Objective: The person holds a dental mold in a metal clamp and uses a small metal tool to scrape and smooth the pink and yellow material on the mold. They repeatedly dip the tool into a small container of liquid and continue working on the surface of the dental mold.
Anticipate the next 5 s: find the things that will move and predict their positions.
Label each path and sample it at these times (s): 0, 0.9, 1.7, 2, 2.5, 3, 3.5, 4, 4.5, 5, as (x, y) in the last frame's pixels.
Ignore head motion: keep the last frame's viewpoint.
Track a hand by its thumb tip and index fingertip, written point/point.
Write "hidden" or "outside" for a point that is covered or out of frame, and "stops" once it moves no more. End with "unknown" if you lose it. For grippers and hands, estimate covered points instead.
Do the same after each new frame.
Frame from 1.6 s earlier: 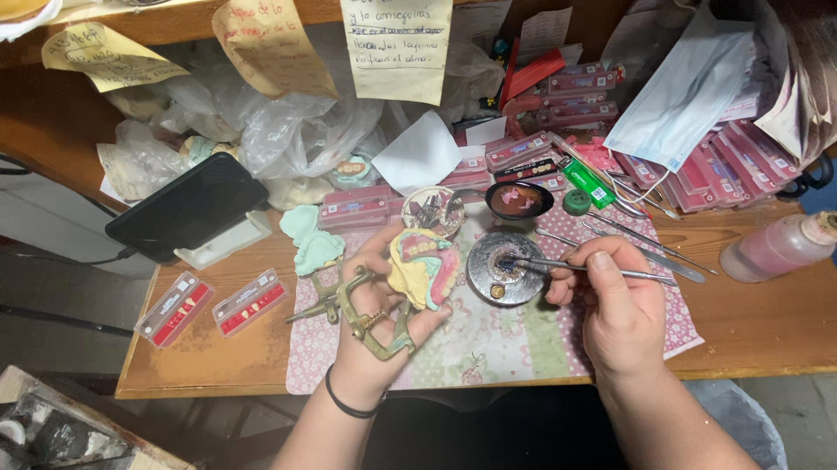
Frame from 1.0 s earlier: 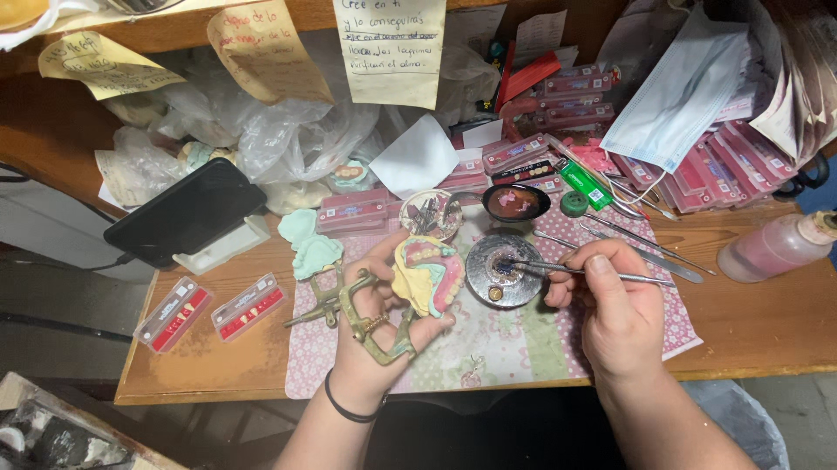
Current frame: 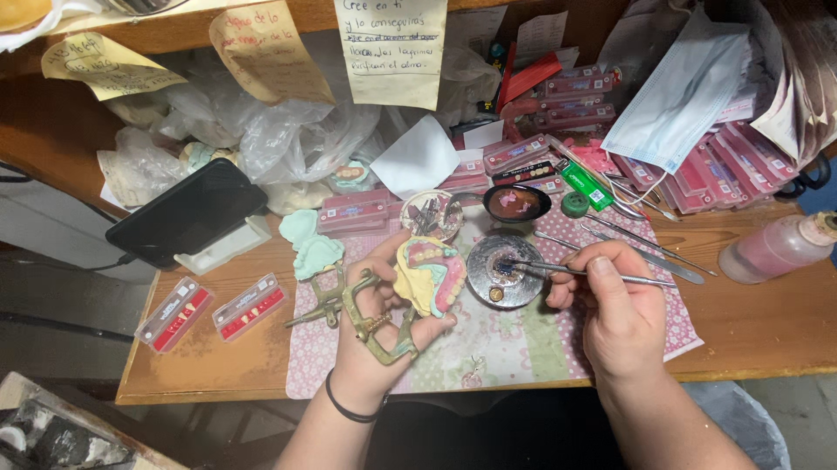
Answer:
metal wax carving tool: (588, 273) (533, 323) (532, 329) (531, 327) (531, 331) (528, 330) (569, 302) (586, 275) stops
right hand: (596, 258)/(578, 265) (536, 333)/(510, 320) (538, 340)/(511, 324) (532, 337)/(507, 323) (532, 345)/(507, 328) (530, 343)/(507, 329) (574, 298)/(553, 298) (594, 259)/(567, 268) stops

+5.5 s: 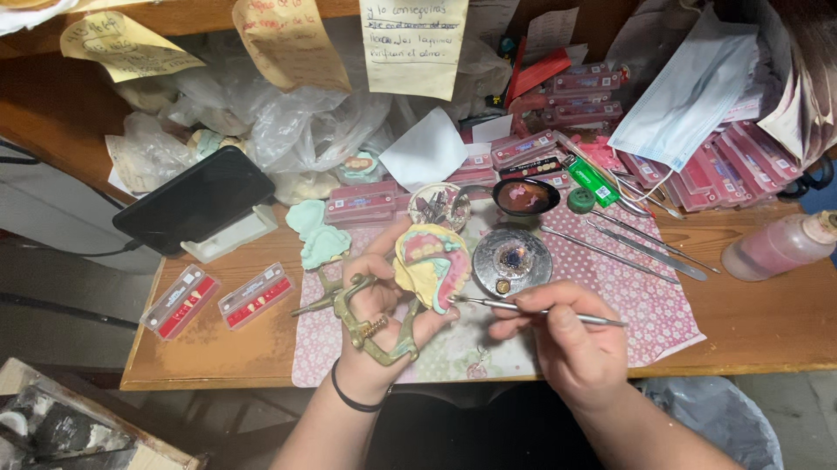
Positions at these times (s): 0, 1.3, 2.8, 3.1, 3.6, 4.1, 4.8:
yellow and pink dental mold on brass clamp: (432, 266) (430, 268) (428, 269) (439, 274) (442, 276) (445, 280) (449, 290)
metal wax carving tool: (540, 311) (530, 325) (532, 309) (532, 306) (529, 306) (530, 306) (543, 297)
left hand: (447, 316)/(393, 277) (446, 319)/(392, 278) (444, 319)/(390, 274) (449, 329)/(399, 271) (447, 330)/(403, 272) (446, 337)/(402, 271) (445, 343)/(405, 273)
right hand: (554, 313)/(524, 304) (538, 330)/(512, 317) (550, 308)/(529, 303) (548, 301)/(529, 303) (543, 303)/(523, 302) (545, 299)/(529, 302) (566, 285)/(547, 290)

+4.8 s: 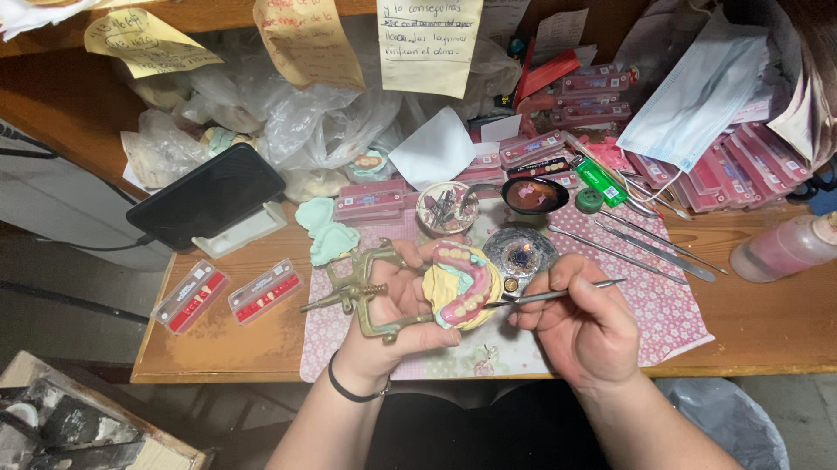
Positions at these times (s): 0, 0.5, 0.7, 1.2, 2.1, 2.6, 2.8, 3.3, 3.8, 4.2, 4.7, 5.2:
yellow and pink dental mold on brass clamp: (460, 285) (461, 285) (461, 285) (448, 272) (457, 267) (455, 269) (456, 269) (455, 269) (455, 269) stops
metal wax carving tool: (553, 294) (554, 296) (555, 291) (622, 253) (603, 286) (556, 304) (552, 311) (573, 306) (556, 307) (558, 309) (557, 309) (545, 321)
left hand: (456, 337)/(416, 268) (456, 336)/(421, 258) (456, 338)/(418, 264) (454, 326)/(412, 246) (467, 312)/(432, 253) (467, 312)/(432, 252) (465, 314)/(431, 250) (465, 316)/(429, 249) (464, 314)/(428, 246) (465, 315)/(426, 245) (464, 313)/(426, 242) (463, 313)/(420, 237)
right hand: (576, 281)/(557, 287) (572, 287)/(555, 291) (578, 281)/(560, 286) (645, 247)/(623, 248) (611, 286)/(584, 277) (560, 312)/(536, 299) (558, 316)/(533, 307) (571, 312)/(545, 299) (560, 316)/(537, 303) (565, 318)/(540, 306) (565, 318)/(541, 305) (556, 332)/(529, 317)

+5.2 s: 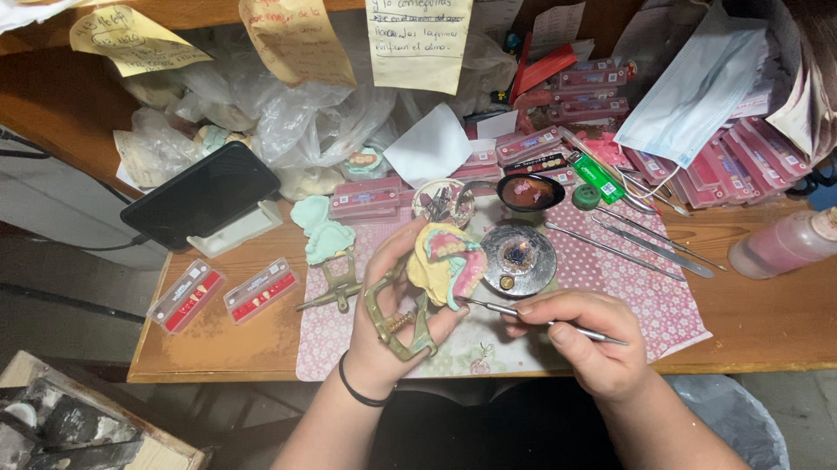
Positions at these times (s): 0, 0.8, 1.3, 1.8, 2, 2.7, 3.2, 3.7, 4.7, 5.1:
yellow and pink dental mold on brass clamp: (446, 264) (430, 257) (403, 252) (378, 246) (382, 250) (432, 277) (430, 288) (449, 321) (438, 335) (434, 337)
metal wax carving tool: (543, 320) (622, 247) (625, 287) (602, 282) stops
left hand: (460, 312)/(416, 236) (448, 307)/(370, 217) (422, 296)/(319, 211) (389, 291)/(288, 214) (393, 294)/(290, 213) (438, 325)/(349, 212) (397, 306)/(410, 219) (407, 328)/(420, 236) (444, 370)/(386, 284) (449, 386)/(408, 277)
right hand: (553, 331)/(526, 316) (614, 246)/(597, 238) (617, 283)/(603, 282) (439, 428)/(424, 381) (409, 426)/(406, 349) (802, 390)/(797, 432) (615, 365)/(630, 355) (453, 374)/(471, 265) (444, 367)/(466, 298) (454, 402)/(476, 294)

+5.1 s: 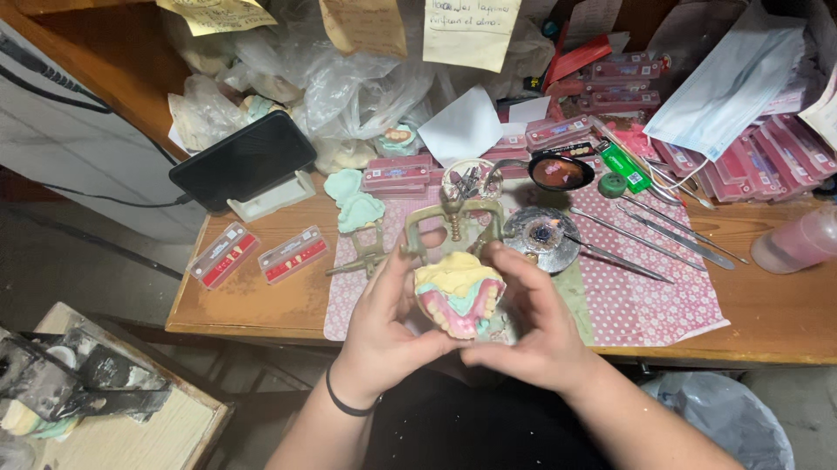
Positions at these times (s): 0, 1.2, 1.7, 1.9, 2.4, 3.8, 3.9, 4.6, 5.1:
yellow and pink dental mold on brass clamp: (458, 296) (513, 351) (509, 359) (513, 363) (507, 365) (484, 321) (485, 320) (457, 290) (457, 288)
mint green dental mold on brass hinge: (360, 211) (357, 216) (433, 240) (482, 242) (478, 255) (483, 302) (482, 301) (450, 260) (445, 261)
plastic bottle of pink liquid: (798, 242) (798, 242) (798, 242) (798, 242) (798, 242) (798, 242) (798, 242) (798, 242) (744, 268)
left hand: (470, 340)/(437, 237) (373, 228)/(347, 201) (468, 254)/(432, 195) (502, 279)/(494, 212) (512, 280)/(503, 221) (481, 321)/(505, 280) (484, 330)/(506, 277) (463, 308)/(418, 234) (475, 307)/(424, 236)
right hand: (471, 360)/(500, 260) (553, 294)/(532, 305) (541, 272)/(511, 301) (558, 263)/(503, 286) (559, 287)/(495, 283) (496, 325)/(484, 272) (495, 325)/(485, 273) (836, 263)/outside (700, 276)/(778, 257)

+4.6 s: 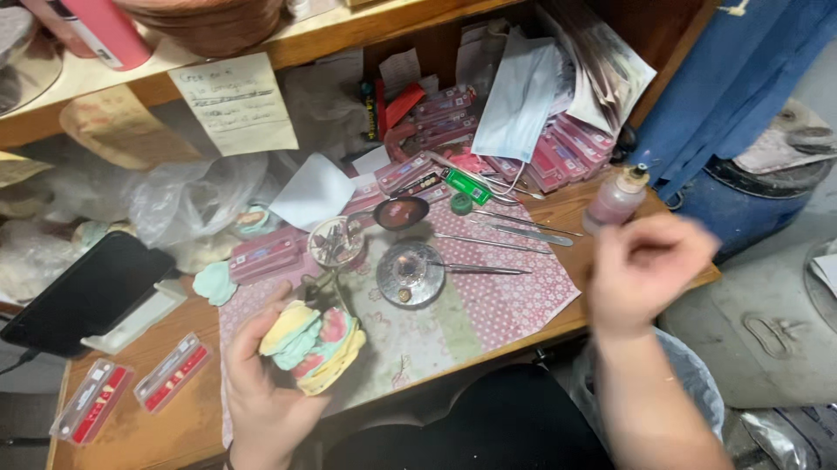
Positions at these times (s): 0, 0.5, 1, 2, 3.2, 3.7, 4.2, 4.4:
yellow and pink dental mold on brass clamp: (331, 352) (319, 356) (321, 358) (346, 358) stops
mint green dental mold on brass hinge: (293, 336) (281, 339) (288, 346) (314, 343) stops
plastic bottle of pink liquid: (615, 202) (569, 246) (397, 357) (501, 271) (627, 215) stops
long thin metal spatula: (493, 243) (493, 243) (493, 243) (493, 243) (493, 243) (499, 230) (427, 309) (425, 298)
left hand: (346, 367)/(273, 314) (346, 365)/(268, 319) (343, 363)/(271, 331) (364, 373)/(299, 324) (359, 380)/(307, 316) (355, 384)/(309, 316) stops
right hand: (618, 225)/(651, 234) (541, 263)/(587, 230) (383, 401)/(391, 331) (486, 305)/(508, 248) (533, 247)/(526, 242) (529, 247)/(525, 240) (379, 320)/(380, 316) (382, 317)/(394, 307)

